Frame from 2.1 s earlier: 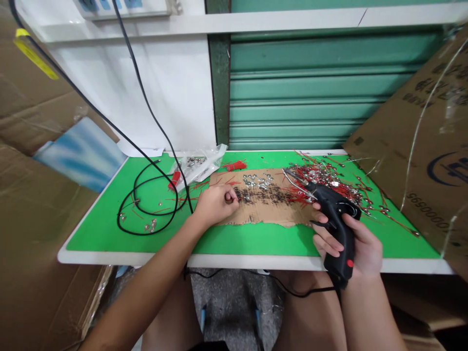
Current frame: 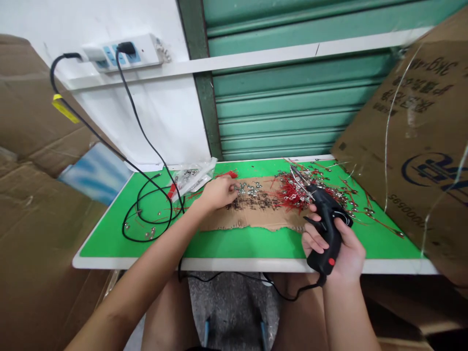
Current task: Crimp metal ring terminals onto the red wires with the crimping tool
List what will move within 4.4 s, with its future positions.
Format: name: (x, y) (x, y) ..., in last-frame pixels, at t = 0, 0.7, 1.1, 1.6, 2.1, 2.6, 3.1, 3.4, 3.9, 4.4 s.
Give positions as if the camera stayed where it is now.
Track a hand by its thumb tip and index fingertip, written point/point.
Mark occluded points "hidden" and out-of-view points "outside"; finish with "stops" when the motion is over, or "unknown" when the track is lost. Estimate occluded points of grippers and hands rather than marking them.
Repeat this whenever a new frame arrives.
black soldering gun: (326, 220) (324, 221) (322, 221) (319, 219) (306, 219) (286, 222) stops
short red wire: hidden hidden hidden (224, 192) (220, 196) (220, 209) (223, 211) stops
left hand: (234, 192)/(238, 189) (231, 202)/(229, 206) (223, 198)/(224, 195) (218, 192)/(216, 193) (215, 197)/(218, 198) (217, 213)/(217, 214) (220, 216)/(219, 216) stops
right hand: (334, 218)/(318, 207) (332, 218)/(318, 207) (329, 217)/(312, 207) (325, 216)/(310, 206) (305, 214)/(291, 208) (274, 220)/(271, 228) (271, 220)/(271, 230) stops

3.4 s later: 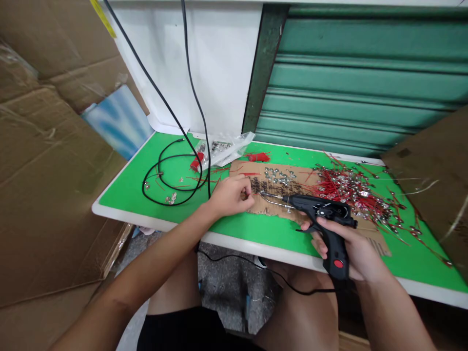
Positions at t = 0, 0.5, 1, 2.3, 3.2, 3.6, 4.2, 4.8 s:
black soldering gun: (328, 222) (328, 222) (329, 222) (329, 222) (331, 223) (330, 223) (330, 222) (354, 226)
right hand: (314, 217)/(304, 226) (312, 216)/(303, 226) (313, 216)/(305, 224) (314, 217)/(301, 225) (309, 217)/(303, 228) (311, 216)/(301, 225) (310, 217)/(302, 216) (351, 217)/(330, 212)

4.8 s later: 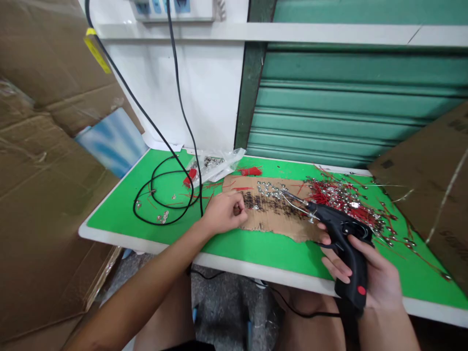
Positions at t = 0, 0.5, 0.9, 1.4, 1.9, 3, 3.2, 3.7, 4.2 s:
black soldering gun: (345, 242) (371, 250) (367, 253) (372, 252) (391, 258) (381, 254) stops
short red wire: (246, 208) (247, 210) (246, 209) (246, 208) (286, 225) hidden hidden hidden hidden
left hand: (243, 213)/(241, 212) (243, 213)/(242, 213) (242, 213)/(241, 212) (242, 213)/(241, 213) (283, 230)/(283, 232) (273, 191)/(278, 192) (275, 191)/(276, 193) (261, 199)/(260, 203) (259, 207)/(257, 210)
right hand: (341, 232)/(321, 227) (373, 241)/(353, 237) (374, 246)/(351, 230) (382, 248)/(358, 227) (407, 261)/(384, 235) (390, 250)/(373, 231) stops

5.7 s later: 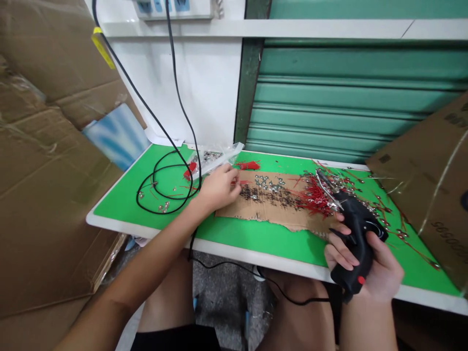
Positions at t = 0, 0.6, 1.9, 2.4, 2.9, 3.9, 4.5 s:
black soldering gun: (357, 234) (354, 234) (321, 228) (315, 226) (317, 226) (311, 227) (311, 228)
short red wire: (242, 181) (242, 186) (240, 193) (239, 193) (244, 196) stops
left hand: (238, 184)/(238, 184) (236, 194)/(240, 195) (238, 193)/(235, 198) (232, 196)/(235, 195) (238, 202)/(238, 202) stops
right hand: (365, 229)/(341, 219) (363, 231)/(338, 219) (310, 221)/(299, 222) (303, 219)/(293, 230) (301, 218)/(291, 230) (296, 220)/(289, 231) (292, 221)/(291, 237)

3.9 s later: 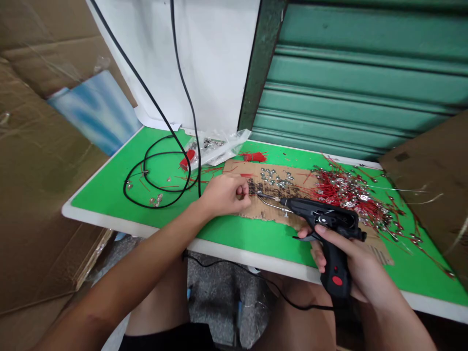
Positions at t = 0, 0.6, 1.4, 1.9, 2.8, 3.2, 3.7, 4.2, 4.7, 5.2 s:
black soldering gun: (329, 232) (330, 233) (332, 232) (333, 233) (334, 235) (332, 234) (334, 235) (349, 237) (372, 239) (377, 241)
right hand: (312, 223)/(299, 233) (309, 225)/(303, 241) (312, 224)/(303, 239) (310, 225)/(308, 242) (311, 225)/(299, 238) (308, 227)/(297, 239) (314, 227)/(299, 235) (337, 229)/(315, 223) (372, 233)/(347, 220) (377, 237)/(355, 222)

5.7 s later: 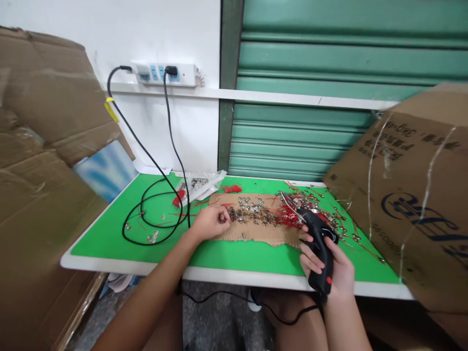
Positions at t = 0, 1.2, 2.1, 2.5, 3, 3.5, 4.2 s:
black soldering gun: (319, 242) (338, 248) (332, 244) (330, 244) (328, 242) (330, 244) (325, 241)
left hand: (226, 223)/(227, 223) (256, 200)/(256, 208) (258, 208)/(254, 207) (258, 209)/(251, 209) (256, 204)/(254, 204) (261, 203)/(258, 205) (242, 218)/(244, 221)
right hand: (321, 237)/(308, 230) (343, 242)/(331, 233) (339, 242)/(324, 230) (334, 240)/(322, 230) (332, 239)/(317, 230) stops

